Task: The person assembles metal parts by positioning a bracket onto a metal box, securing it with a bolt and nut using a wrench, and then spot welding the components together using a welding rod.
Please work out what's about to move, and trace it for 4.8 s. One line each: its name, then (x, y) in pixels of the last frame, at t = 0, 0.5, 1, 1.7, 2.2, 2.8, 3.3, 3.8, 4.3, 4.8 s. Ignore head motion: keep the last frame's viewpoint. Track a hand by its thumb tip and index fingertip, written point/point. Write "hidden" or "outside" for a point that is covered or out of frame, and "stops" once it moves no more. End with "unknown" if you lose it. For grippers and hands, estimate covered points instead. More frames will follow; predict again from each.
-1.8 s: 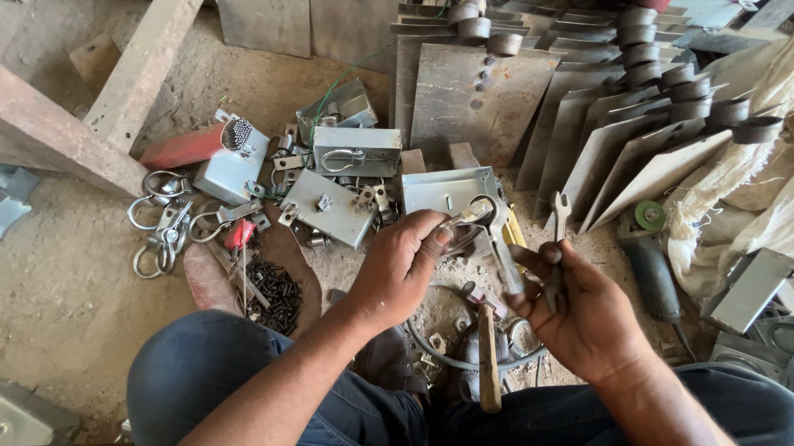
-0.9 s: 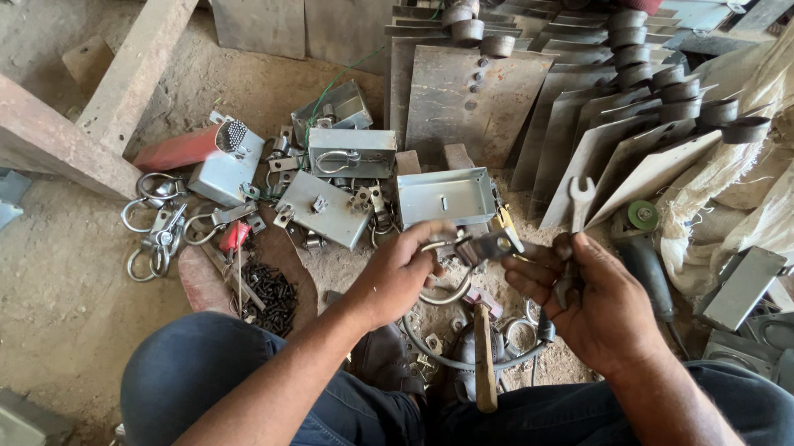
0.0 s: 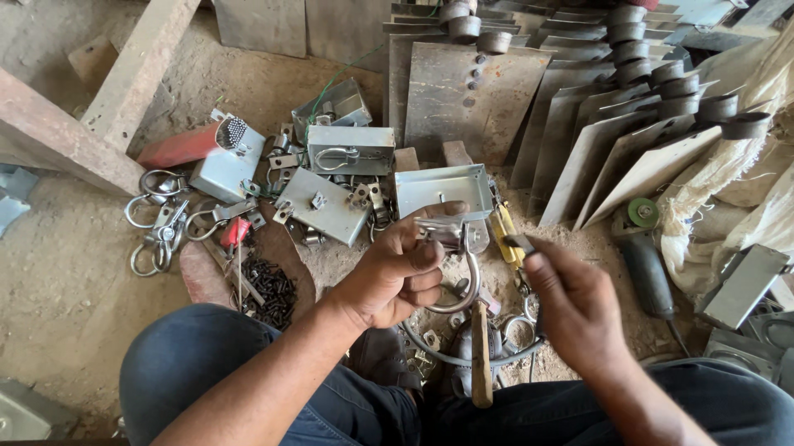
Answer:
steel ring handle with hinged bracket: (457, 250) (440, 249) (438, 255) (443, 259) (452, 265) (463, 272) (460, 276) (426, 243) (431, 236) (461, 254)
open-ended steel wrench: (526, 248) (493, 282) (491, 276) (489, 275) (486, 267) (486, 269) (496, 273) (704, 246) (517, 271) (519, 248)
left hand: (430, 250)/(461, 212) (437, 273)/(460, 219) (444, 268)/(460, 239) (454, 268)/(461, 245) (457, 259)/(461, 250) (464, 255)/(451, 275) (466, 259)/(469, 266) (396, 207)/(415, 244) (406, 208)/(427, 237) (450, 262)/(479, 208)
right hand: (534, 262)/(520, 244) (490, 289)/(488, 267) (488, 276)/(488, 258) (486, 276)/(482, 272) (490, 270)/(484, 265) (490, 266)/(488, 260) (507, 277)/(506, 272) (625, 267)/(602, 240) (515, 270)/(506, 282) (519, 262)/(497, 256)

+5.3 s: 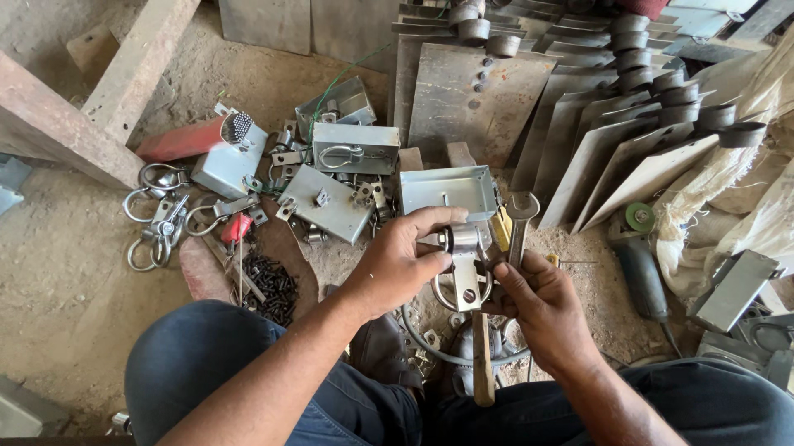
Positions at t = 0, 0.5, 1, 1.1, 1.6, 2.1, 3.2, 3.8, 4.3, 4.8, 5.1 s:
steel ring handle with hinged bracket: (463, 255) (469, 254) (461, 257) (460, 260) (462, 259) (467, 254) (451, 232) (481, 296) (472, 267) (466, 265) (449, 244)
open-ended steel wrench: (516, 248) (516, 247) (519, 252) (516, 254) (521, 249) (521, 248) (496, 262) (502, 261) (538, 248) (532, 250) (546, 242)
left hand: (446, 260)/(465, 215) (453, 237)/(463, 228) (463, 255)/(462, 236) (465, 256)/(464, 235) (462, 248)/(463, 229) (459, 269)/(469, 214) (444, 237)/(442, 237) (463, 301)/(472, 288) (463, 282)/(455, 245) (454, 292)/(457, 245) (449, 266)/(447, 243)
right hand: (500, 268)/(486, 265) (495, 276)/(487, 266) (491, 280)/(488, 272) (491, 281)/(486, 272) (494, 278)/(492, 269) (497, 274)/(490, 269) (483, 272)/(473, 271) (512, 245)/(484, 267) (525, 253)/(525, 249) (529, 246)/(519, 251) (548, 247)/(525, 247)

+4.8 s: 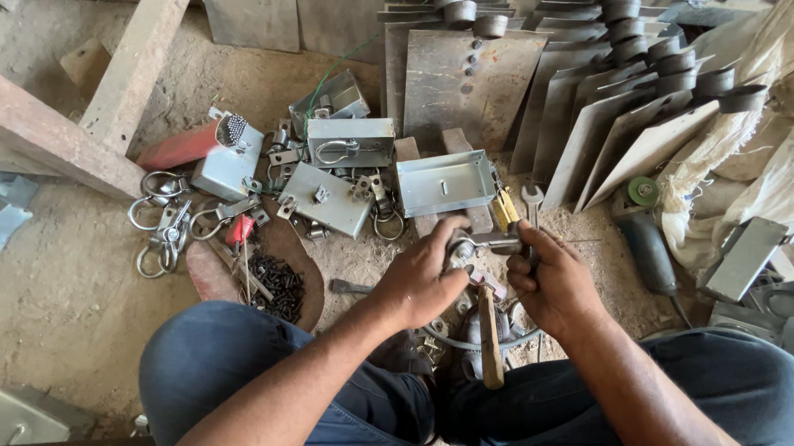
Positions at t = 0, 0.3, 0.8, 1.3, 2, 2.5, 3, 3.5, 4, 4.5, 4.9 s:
steel ring handle with hinged bracket: (466, 249) (448, 230) (441, 227) (465, 257) (489, 267) (457, 253) (462, 229) (478, 262) (514, 292) (473, 259) (414, 248)
open-ended steel wrench: (532, 232) (545, 222) (503, 239) (562, 226) (561, 214) (556, 249) (496, 273) (553, 242) (612, 224) (576, 227) (522, 233)
left hand: (455, 276)/(457, 230) (449, 251)/(447, 229) (450, 247)/(444, 258) (453, 262)/(488, 287) (461, 237)/(508, 283) (438, 211)/(487, 225) (477, 247)/(470, 184) (496, 302)/(491, 217) (492, 279)/(507, 299) (463, 233)/(486, 241) (391, 209)/(408, 210)
right hand: (529, 227)/(520, 233) (548, 226)/(525, 229) (512, 256)/(508, 265) (548, 241)/(532, 239) (565, 227)/(537, 232) (546, 266)/(535, 271) (488, 268)/(478, 267) (528, 242)/(532, 247) (560, 233)/(585, 229) (540, 234)/(549, 235) (501, 244)/(494, 249)

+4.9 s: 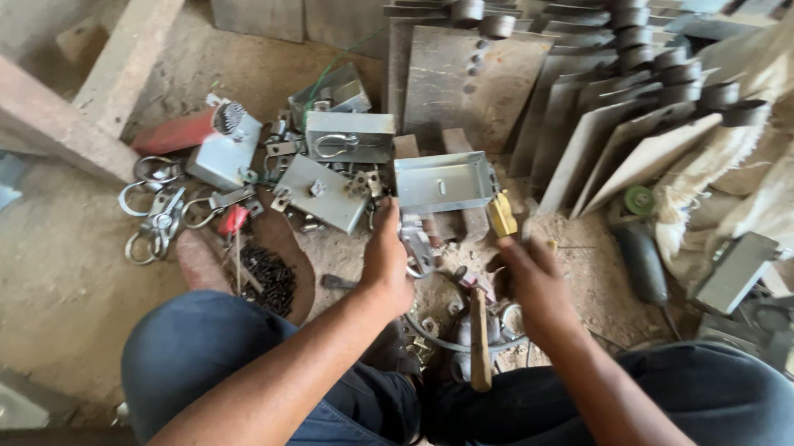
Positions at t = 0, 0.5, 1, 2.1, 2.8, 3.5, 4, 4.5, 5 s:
steel ring handle with hinged bracket: (416, 245) (451, 233) (427, 217) (436, 169) (432, 174) (436, 177) (437, 181) (435, 180) (432, 177)
open-ended steel wrench: (524, 235) (459, 274) (401, 309) stops
wooden-handled hammer: (479, 326) (479, 326) (479, 326) (479, 326) (472, 328) (498, 304) (629, 221) (576, 219) (580, 174)
left hand: (394, 205)/(411, 207) (468, 258)/(454, 195) (433, 234)/(434, 213) (423, 144)/(423, 153) (420, 151)/(415, 156) (421, 153)/(416, 164) stops
right hand: (502, 246)/(495, 251) (433, 301)/(438, 277) (475, 255)/(469, 245) (520, 286)/(512, 278) (456, 348)/(481, 308) (488, 303)/(489, 312) (621, 241)/(595, 249) (575, 247)/(559, 272) (583, 200)/(557, 211)

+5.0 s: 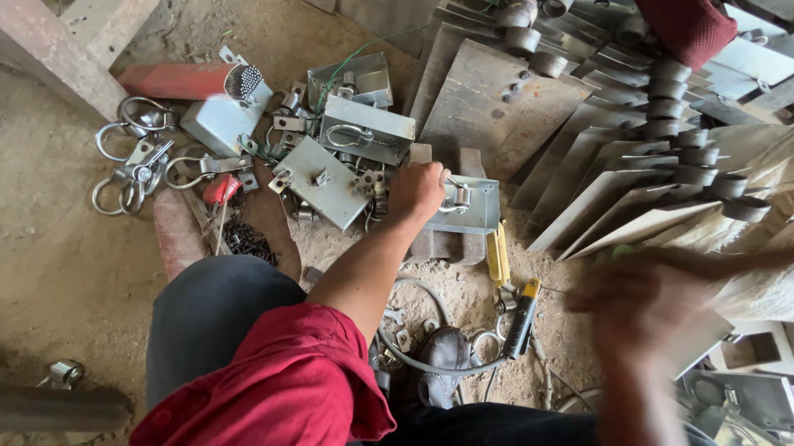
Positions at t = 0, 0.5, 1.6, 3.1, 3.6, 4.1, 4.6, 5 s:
steel ring handle with hinged bracket: (455, 195) (454, 197) (450, 200) (445, 203) (454, 196) (450, 199) (454, 201) (441, 206)
wooden-handled hammer: (732, 265) (522, 221) (540, 233) (730, 308) (510, 227) (510, 219) (544, 236) (479, 233)
left hand: (448, 171)/(437, 177) (449, 170)/(438, 178) (441, 174)/(429, 173) (437, 175)/(424, 184) (444, 173)/(431, 182) (440, 175)/(427, 184) (440, 179)/(426, 190) (431, 185)/(421, 189)
right hand: (622, 259)/(592, 263) (501, 249)/(500, 280) (510, 260)/(506, 279) (637, 263)/(630, 264) (495, 263)/(497, 284) (501, 253)/(489, 275) (481, 242)/(485, 277) (473, 259)/(476, 293)

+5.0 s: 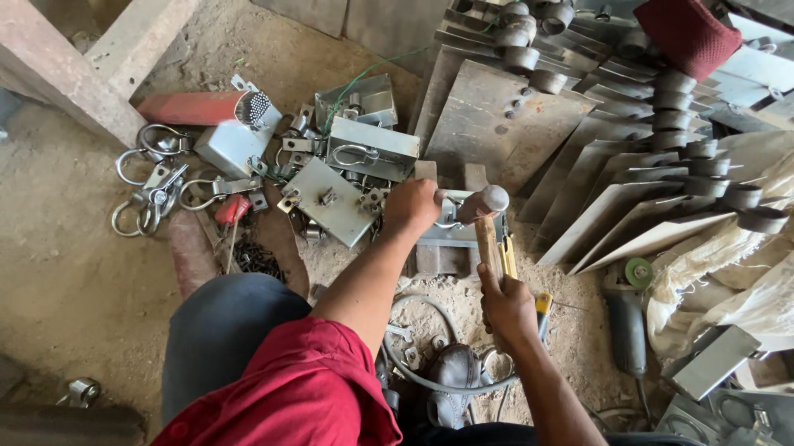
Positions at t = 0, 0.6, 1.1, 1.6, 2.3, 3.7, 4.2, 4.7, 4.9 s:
steel ring handle with hinged bracket: (449, 214) (450, 213) (441, 214) (446, 214) (442, 224) (442, 224) (442, 224) (468, 220) (491, 221)
wooden-handled hammer: (488, 242) (699, 255) (470, 240) (640, 219) (486, 244) (480, 254) (495, 257) (585, 239) (608, 242)
left hand: (439, 194)/(430, 199) (440, 192)/(429, 189) (429, 187)/(426, 190) (435, 195)/(427, 191) (409, 210)/(406, 181) (411, 219)/(397, 195) (418, 217)/(401, 186) (480, 206)/(464, 175) (508, 193)/(484, 176)
right hand: (483, 268)/(487, 302) (554, 240)/(537, 263) (470, 269)/(475, 302) (587, 252)/(569, 281) (483, 267)/(482, 299) (483, 277)/(484, 311) (497, 279)/(492, 306) (584, 264)/(567, 282) (604, 264)/(583, 291)

